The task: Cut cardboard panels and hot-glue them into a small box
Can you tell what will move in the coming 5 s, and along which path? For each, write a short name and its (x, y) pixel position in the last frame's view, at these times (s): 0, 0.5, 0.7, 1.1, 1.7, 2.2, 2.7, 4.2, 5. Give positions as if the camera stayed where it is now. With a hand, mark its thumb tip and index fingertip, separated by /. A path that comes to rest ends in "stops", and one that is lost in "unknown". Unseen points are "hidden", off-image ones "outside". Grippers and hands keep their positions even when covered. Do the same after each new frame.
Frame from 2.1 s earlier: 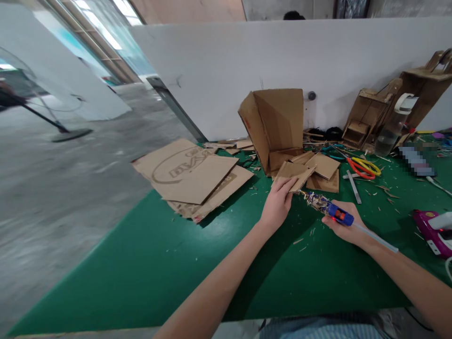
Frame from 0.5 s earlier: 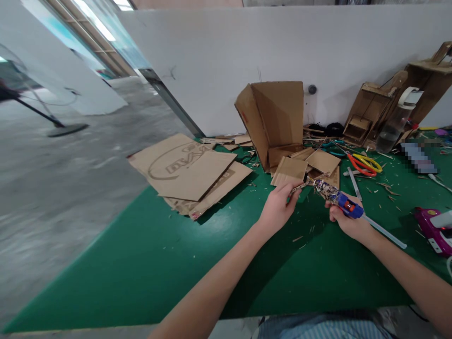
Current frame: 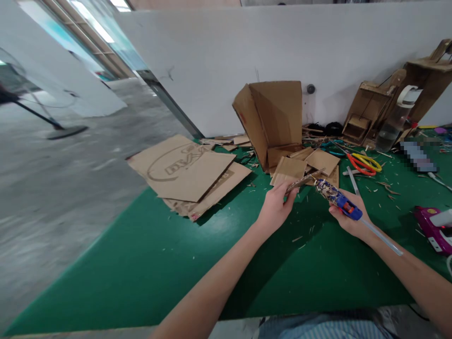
blue hot glue gun: (340, 201) (337, 202) (339, 199) (348, 202) (347, 206) (346, 206) (348, 200) (321, 189) (320, 192)
small plain cardboard panel: (304, 180) (303, 182) (301, 185) (295, 193) (292, 191) (289, 189) (289, 174) (287, 175) (288, 182)
left hand: (296, 189)/(300, 186) (296, 192)/(302, 183) (297, 192)/(301, 187) (285, 192)/(286, 182) (283, 190)/(284, 180) (280, 187)/(282, 178) (281, 184)/(280, 179) stops
right hand: (326, 207)/(334, 209) (323, 210)/(331, 208) (328, 206)/(334, 205) (333, 208)/(339, 204) (332, 213)/(336, 210) (331, 213)/(337, 211) (332, 206)/(340, 208) (311, 197)/(323, 199) (310, 201)/(321, 204)

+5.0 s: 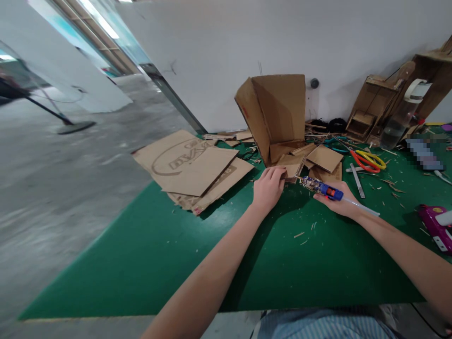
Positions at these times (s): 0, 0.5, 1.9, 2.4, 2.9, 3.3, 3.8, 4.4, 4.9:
blue hot glue gun: (323, 188) (328, 188) (337, 196) (339, 187) (341, 180) stops
left hand: (281, 178)/(285, 173) (282, 180)/(288, 175) (283, 187)/(289, 184) (285, 189)/(294, 180) stops
right hand: (312, 197)/(323, 200) (317, 194)/(329, 199) (324, 198)/(328, 200) unknown

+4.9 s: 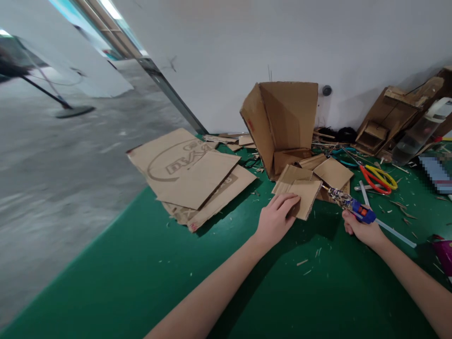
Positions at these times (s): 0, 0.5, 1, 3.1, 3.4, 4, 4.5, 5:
blue hot glue gun: (354, 206) (353, 208) (351, 213) hidden (348, 218) (350, 211) (348, 217) (347, 220)

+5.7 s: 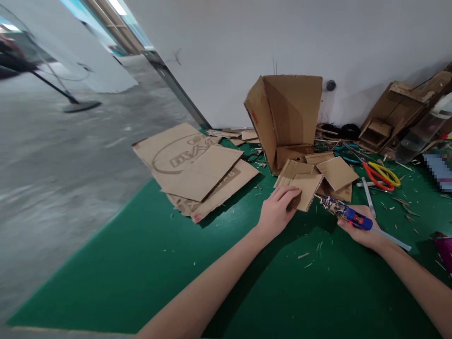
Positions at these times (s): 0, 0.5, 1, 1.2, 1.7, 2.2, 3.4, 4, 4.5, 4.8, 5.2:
blue hot glue gun: (349, 215) (348, 219) (347, 224) (346, 226) (346, 228) (346, 224) (359, 201) (359, 201) (372, 185) (378, 181) (381, 182)
small plain cardboard panel: (306, 190) (306, 190) (306, 190) (306, 191) (305, 190) (305, 189) (305, 193) (304, 193) (298, 185) stops
left hand: (289, 204)/(301, 194) (290, 203)/(300, 193) (290, 203)/(301, 193) (290, 202)/(301, 193) (290, 203)/(300, 193) (290, 203)/(301, 193) (289, 205)/(300, 196) (288, 207)/(300, 196) (289, 195)/(291, 188) (289, 192)/(287, 193) (290, 195)/(285, 197)
right hand: (335, 221)/(346, 227) (333, 224)/(349, 230) (331, 231)/(349, 236) (331, 234)/(347, 238) (331, 237)/(347, 241) (332, 232)/(349, 236) (344, 204)/(349, 221) (345, 203)/(347, 219) (368, 191)/(373, 176) (383, 190)/(390, 179) (386, 189)/(395, 177)

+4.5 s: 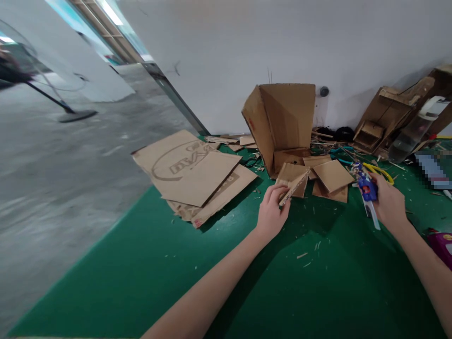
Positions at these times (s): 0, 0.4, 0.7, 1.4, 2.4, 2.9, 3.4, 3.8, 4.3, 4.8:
blue hot glue gun: (366, 185) (372, 181) (375, 182) (378, 184) stops
small cardboard panel with printed letters: (333, 175) (333, 175) (333, 175) (331, 174) (341, 183) (349, 178) (341, 181) (336, 184) (334, 185) (333, 186)
left hand: (286, 197)/(288, 191) (286, 195)/(285, 196) (288, 197)/(283, 200) (287, 198)/(280, 192) (291, 204)/(278, 175) (286, 193)/(283, 184) (297, 201)/(289, 185) (299, 203)/(287, 186) stops
right hand: (362, 190)/(367, 177) (377, 189)/(384, 178) (380, 188)/(388, 177) (340, 189)/(334, 180) (355, 190)/(356, 194) (352, 193)/(359, 190) (347, 198)/(354, 195) (341, 200)/(348, 199) (340, 202)/(347, 200) (338, 204)/(344, 201)

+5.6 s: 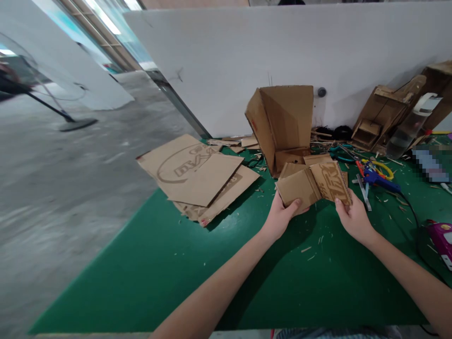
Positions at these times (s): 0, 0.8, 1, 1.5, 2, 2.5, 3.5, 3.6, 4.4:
small plain cardboard panel: (299, 189) (298, 191) (299, 190) (300, 192) (307, 195) (315, 206) (311, 219) (311, 219) hidden
small cardboard panel with printed letters: (330, 181) (331, 184) (331, 183) (331, 184) (339, 175) (337, 182) (327, 199) (330, 199) (321, 212)
left hand: (302, 199)/(290, 183) (303, 201)/(293, 187) (303, 201)/(293, 186) (304, 202)/(295, 188) (301, 198)/(303, 191) (305, 202)/(304, 194) (308, 205)/(294, 183) (307, 205)/(294, 180) unknown
right hand: (336, 199)/(336, 190) (336, 200)/(334, 191) (336, 200)/(333, 192) (336, 200)/(333, 195) (347, 189)/(345, 185) (349, 190)/(343, 189) (340, 206)/(333, 199) (340, 207)/(334, 200) (338, 223)/(328, 205)

